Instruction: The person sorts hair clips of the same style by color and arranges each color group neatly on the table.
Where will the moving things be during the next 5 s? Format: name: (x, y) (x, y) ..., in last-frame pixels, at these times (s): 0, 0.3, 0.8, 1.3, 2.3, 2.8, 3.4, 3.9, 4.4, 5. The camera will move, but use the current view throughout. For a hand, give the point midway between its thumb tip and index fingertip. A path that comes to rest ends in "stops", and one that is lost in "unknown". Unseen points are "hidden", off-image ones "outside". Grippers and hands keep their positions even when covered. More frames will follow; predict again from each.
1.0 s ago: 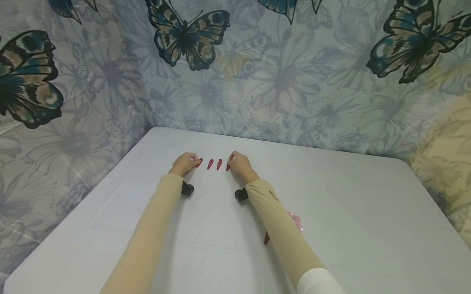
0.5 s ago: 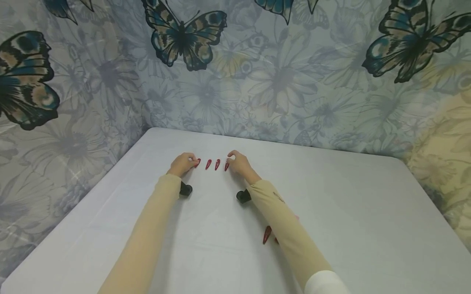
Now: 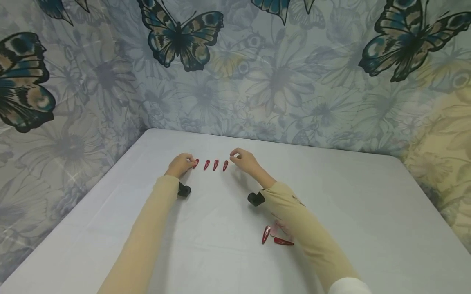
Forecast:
right hand: (237, 157) (240, 160) (249, 172) (261, 186) (268, 216) (270, 229) (274, 233) (276, 232) (274, 231) (272, 229)

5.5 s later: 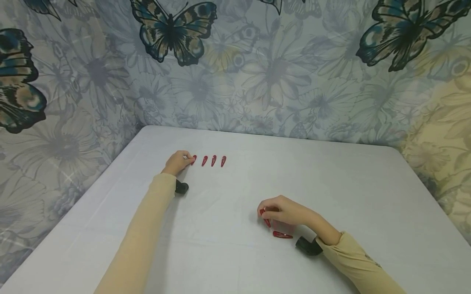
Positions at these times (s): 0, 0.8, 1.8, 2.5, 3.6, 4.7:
red snap hair clip: (266, 218) (262, 196) (255, 165) (243, 161) (237, 160) (236, 161)
right hand: (268, 219) (267, 197) (261, 162) (249, 157) (244, 158) (243, 160)

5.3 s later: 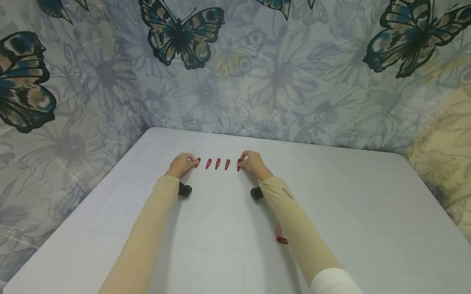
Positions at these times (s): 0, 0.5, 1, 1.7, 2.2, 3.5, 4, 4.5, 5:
right hand: (246, 163) (245, 163) (246, 164) (247, 165) (247, 165) (267, 184) (279, 193) (278, 208) (279, 222)

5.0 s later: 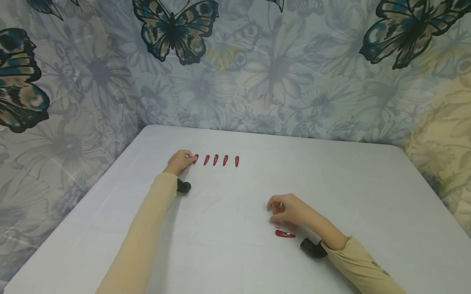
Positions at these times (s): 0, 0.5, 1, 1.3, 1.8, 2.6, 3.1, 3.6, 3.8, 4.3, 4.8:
red snap hair clip: (285, 234) (285, 234) (285, 234) (285, 234) (285, 234) (285, 234) (285, 234) (285, 234) (285, 234) (285, 232) (280, 224)
right hand: (277, 216) (282, 217) (289, 220) (284, 216) (282, 216) (282, 218) (282, 216) (283, 218) (285, 224) (290, 232) (282, 222)

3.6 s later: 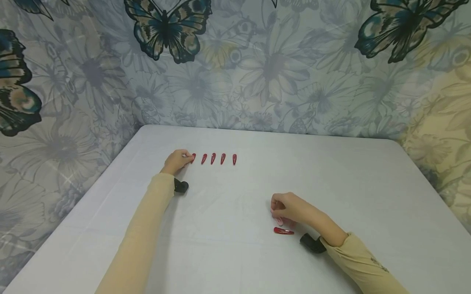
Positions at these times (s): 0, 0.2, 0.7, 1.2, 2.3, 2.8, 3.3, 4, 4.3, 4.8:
red snap hair clip: (283, 231) (283, 231) (283, 230) (277, 222) (254, 161) (249, 157) stops
right hand: (280, 215) (282, 222) (288, 230) (279, 219) (260, 158) (255, 153) (253, 154) (254, 156) (254, 155) (255, 150)

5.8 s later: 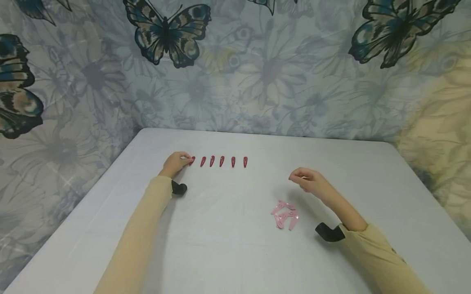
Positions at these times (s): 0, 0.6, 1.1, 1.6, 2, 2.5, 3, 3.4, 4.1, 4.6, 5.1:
pink snap hair clip: (276, 210) (276, 210) (276, 210) (276, 210) (276, 210) (276, 210) (276, 208) (276, 208) (272, 204) (272, 202) (268, 201)
left hand: (196, 161) (194, 155) (222, 152) (275, 182) (292, 198) (291, 204) (290, 205) (290, 205) (287, 202) (284, 200) (281, 197)
right hand: (296, 179) (302, 186) (298, 193) (297, 199) (296, 205) (293, 212) (292, 216) stops

